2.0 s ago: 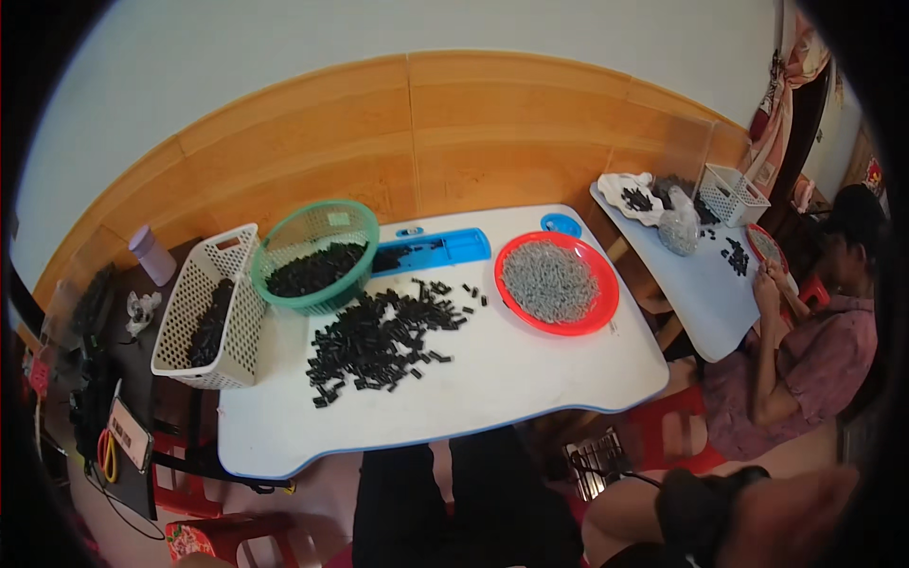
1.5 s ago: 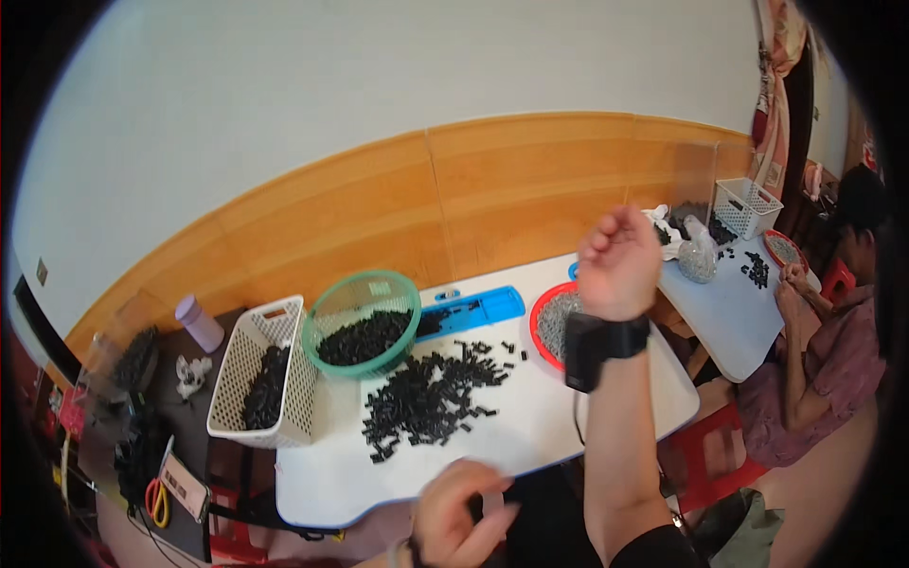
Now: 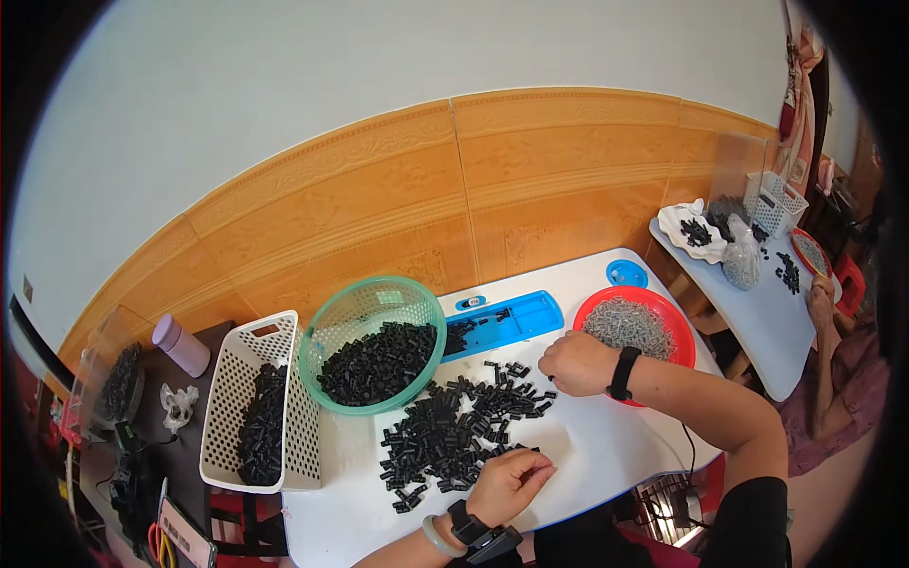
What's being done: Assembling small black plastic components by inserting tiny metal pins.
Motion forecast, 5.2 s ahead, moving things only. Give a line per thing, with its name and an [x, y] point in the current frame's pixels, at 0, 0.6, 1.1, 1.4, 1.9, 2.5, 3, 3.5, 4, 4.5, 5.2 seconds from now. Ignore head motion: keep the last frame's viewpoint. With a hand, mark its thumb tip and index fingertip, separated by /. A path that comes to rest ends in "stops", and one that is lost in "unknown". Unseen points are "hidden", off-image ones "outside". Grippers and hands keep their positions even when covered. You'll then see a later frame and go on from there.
black plastic sleeve: [551, 378] [587, 467] [546, 453] [541, 460] [537, 459] [536, 453] [537, 453] [537, 456] [540, 460] stops
small metal spring pin: hidden hidden hidden hidden hidden hidden hidden [650, 367] [617, 411] [572, 454] [548, 457]
left hand: [550, 473]/[549, 469] [542, 467]/[540, 464] [530, 464]/[546, 450] [533, 467]/[540, 463] [530, 465]/[537, 462] [531, 465]/[537, 460] [535, 466]/[539, 461] [534, 466]/[538, 461] [537, 468]/[542, 461] [537, 474]/[542, 465] [539, 478]/[540, 465]
right hand: [561, 378]/[558, 376] [601, 473]/[581, 463] [551, 464]/[534, 443] [548, 468]/[529, 449] [551, 467]/[544, 463] [654, 386]/[656, 384] [655, 383]/[657, 382] [653, 377]/[651, 371] [625, 409]/[625, 397] [579, 459]/[580, 442] [557, 460]/[553, 455]

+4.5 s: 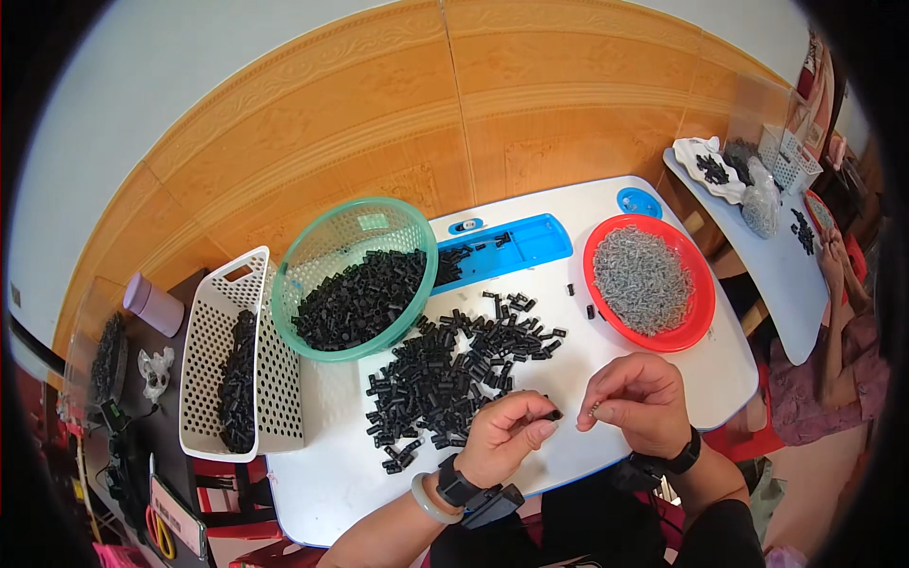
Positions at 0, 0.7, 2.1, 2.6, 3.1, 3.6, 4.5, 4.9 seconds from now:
black plastic sleeve: [552, 415] [552, 417] [561, 442] [562, 436] stops
small metal spring pin: [592, 409] [561, 410] hidden hidden hidden hidden hidden hidden
small black plastic piece: [571, 290] [571, 290] [571, 290] [572, 289] [567, 310] hidden hidden hidden
left hand: [546, 429]/[552, 418] [549, 435]/[551, 419] [568, 458]/[564, 448] [568, 450]/[563, 442] stops
right hand: [600, 416]/[603, 395] [572, 415]/[568, 408] [617, 325]/[612, 317] [586, 290]/[581, 291] [579, 307]/[575, 310] [540, 318]/[537, 316] [551, 317]/[544, 316] [536, 322]/[530, 318]

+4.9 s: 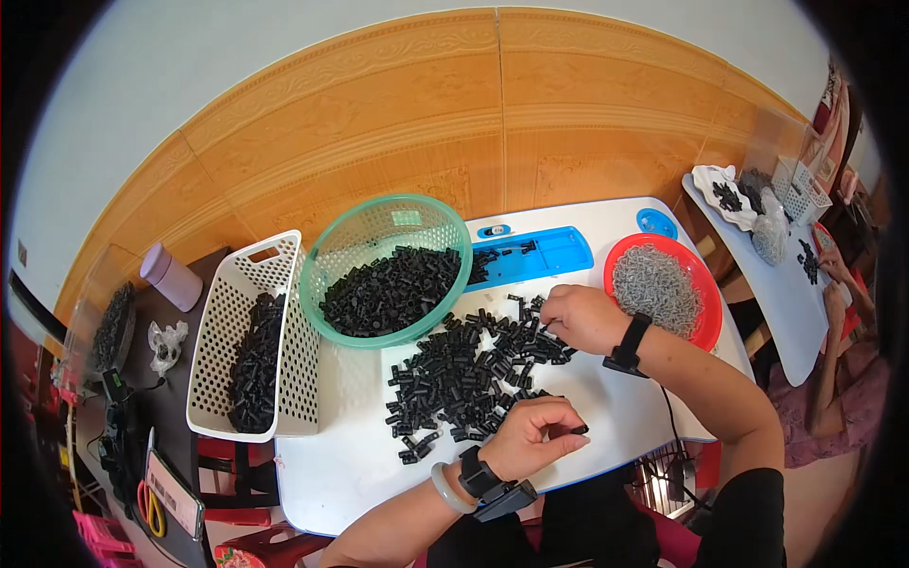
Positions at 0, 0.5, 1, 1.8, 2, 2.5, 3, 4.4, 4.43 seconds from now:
black plastic sleeve: [578, 429] [574, 422] [570, 407] outside outside outside hidden outside outside
black plastic plunger insert: [543, 328] [575, 350] [630, 418] outside outside hidden hidden outside outside
left hand: [578, 445]/[576, 438] [576, 439]/[571, 433] [573, 424]/[576, 416] outside outside outside unknown
right hand: [555, 328]/[550, 323] [586, 357]/[582, 351] [633, 433]/[639, 417] outside unknown

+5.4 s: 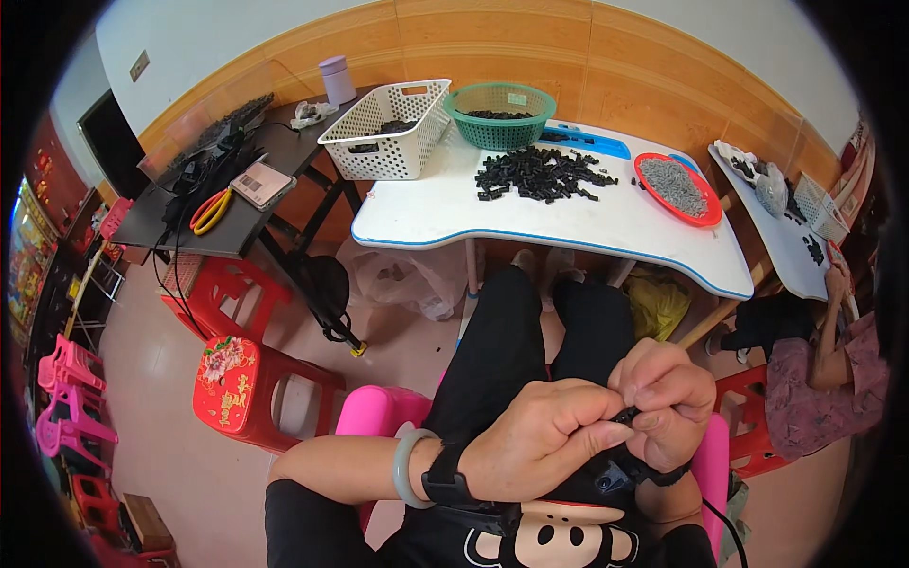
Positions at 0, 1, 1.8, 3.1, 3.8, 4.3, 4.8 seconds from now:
black plastic sleeve: [622, 417] [619, 421] [617, 418] [648, 371] [486, 180] hidden hidden
left hand: [621, 438]/[604, 432] [618, 450]/[615, 428] [607, 429]/[625, 411] [590, 371]/[594, 358] [523, 296]/[529, 307] [511, 293]/[517, 298] [522, 315]/[524, 318]
right hand: [631, 430]/[635, 407] [649, 411]/[632, 411] [631, 419]/[599, 411] [678, 354]/[631, 378] [498, 172]/[490, 170] [432, 135]/[432, 134] [606, 210]/[605, 202]

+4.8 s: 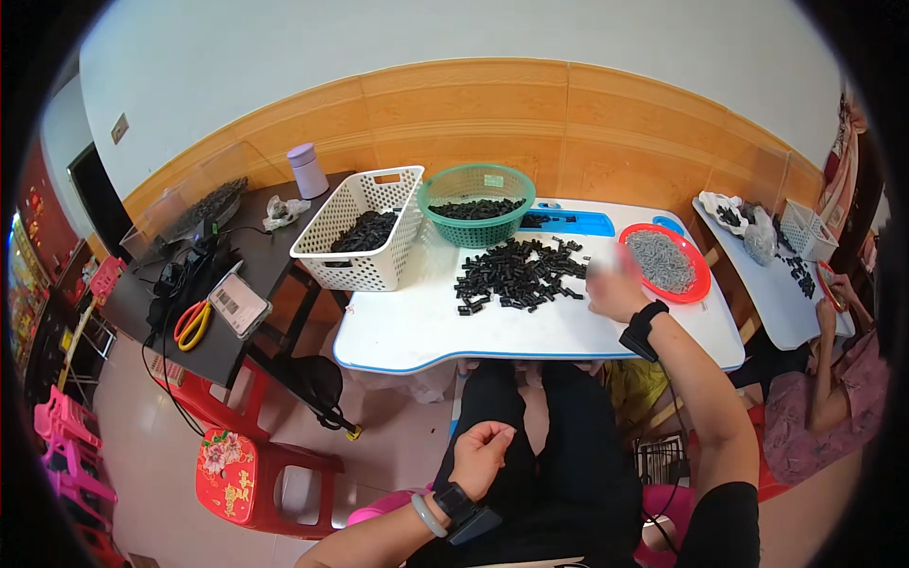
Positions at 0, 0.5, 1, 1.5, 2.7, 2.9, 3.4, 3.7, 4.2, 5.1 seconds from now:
black plastic sleeve: [577, 295] [581, 295] [580, 375] [571, 388] [561, 387] [559, 388] stops
short black plastic piece: hidden hidden [593, 270] [593, 270] [654, 320] [647, 319] [632, 315] hidden hidden hidden
left hand: [510, 431]/[513, 433] [532, 410]/[535, 411] [545, 370]/[567, 371] [560, 404]/[562, 388] [555, 397]/[559, 387] [553, 395]/[558, 388] [557, 400]/[559, 394] [555, 397]/[558, 383] [558, 401]/[555, 386] [558, 404]/[557, 389]
right hand: [593, 305]/[591, 295] [580, 309]/[582, 303] [585, 385]/[583, 366] [574, 401]/[580, 381] [652, 327]/[656, 317] [650, 320]/[655, 317] [636, 320]/[635, 314] [590, 304]/[591, 294] [676, 292]/[678, 290] [670, 293]/[671, 292]

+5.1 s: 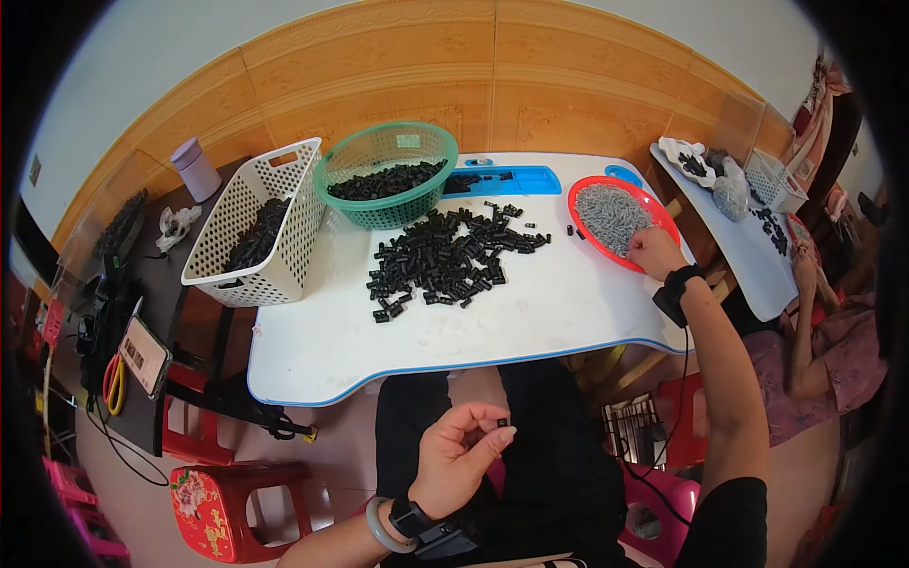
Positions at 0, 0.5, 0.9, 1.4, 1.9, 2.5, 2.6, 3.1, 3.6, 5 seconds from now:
black plastic sleeve: [503, 423] [504, 423] [503, 422] [504, 422] [503, 420] [506, 426] [511, 432] [526, 458] [528, 456] [509, 445]
small metal spring pin: hidden hidden hidden hidden hidden hidden [620, 285] [531, 450] [528, 450] hidden
left hand: [510, 436]/[506, 417] [512, 435]/[508, 418] [510, 435]/[506, 418] [509, 435]/[506, 418] [508, 433]/[505, 416] [514, 440]/[510, 417] [519, 445]/[515, 422] [528, 473]/[527, 448] [526, 475]/[527, 453] [512, 457]/[521, 440]
right hand: [633, 258]/[634, 256] [633, 260]/[635, 257] [641, 255]/[641, 253] [643, 263]/[642, 262] [640, 262]/[643, 262] [641, 263]/[638, 259] [627, 290]/[625, 284] [536, 462]/[531, 446] [535, 463]/[527, 446] [670, 275]/[669, 270]

